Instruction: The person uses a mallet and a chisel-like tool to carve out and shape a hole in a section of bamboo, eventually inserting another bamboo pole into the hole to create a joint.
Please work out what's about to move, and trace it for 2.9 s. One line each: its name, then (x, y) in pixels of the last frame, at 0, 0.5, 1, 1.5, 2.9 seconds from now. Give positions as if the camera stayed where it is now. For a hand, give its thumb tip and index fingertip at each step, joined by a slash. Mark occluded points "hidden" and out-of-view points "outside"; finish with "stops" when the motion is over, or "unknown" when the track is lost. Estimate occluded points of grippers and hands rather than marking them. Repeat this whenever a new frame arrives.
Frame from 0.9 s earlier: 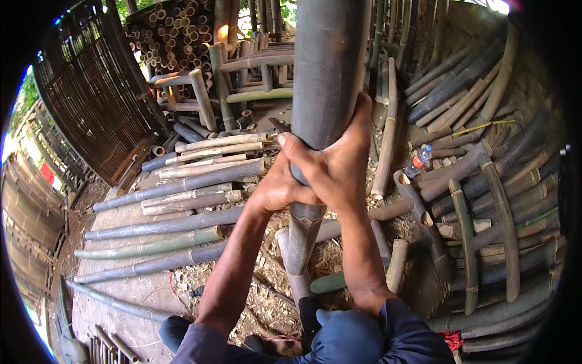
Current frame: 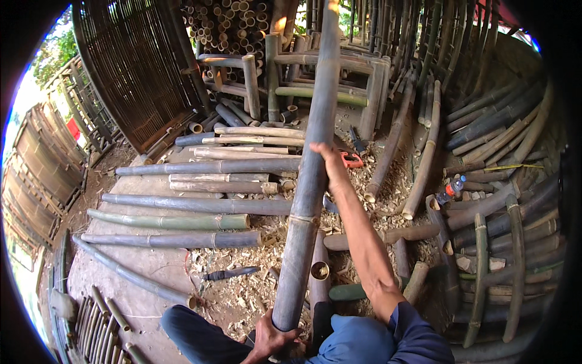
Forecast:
long blue-gray bamboo pole: (314, 168) (268, 175) (237, 189) (254, 186) (254, 186)
curved-blade carving knife: (330, 205) (330, 205) (330, 205) (346, 203) (321, 274)
left hand: (301, 331)/(280, 313) (263, 295)/(241, 281) (223, 274)/(209, 259) (323, 293)/(319, 275) (316, 315)/(301, 308)
right hand: (313, 146)/(311, 142) (292, 195)/(294, 183) (359, 251)/(363, 247) (358, 213)/(356, 208) (322, 286)/(317, 295)

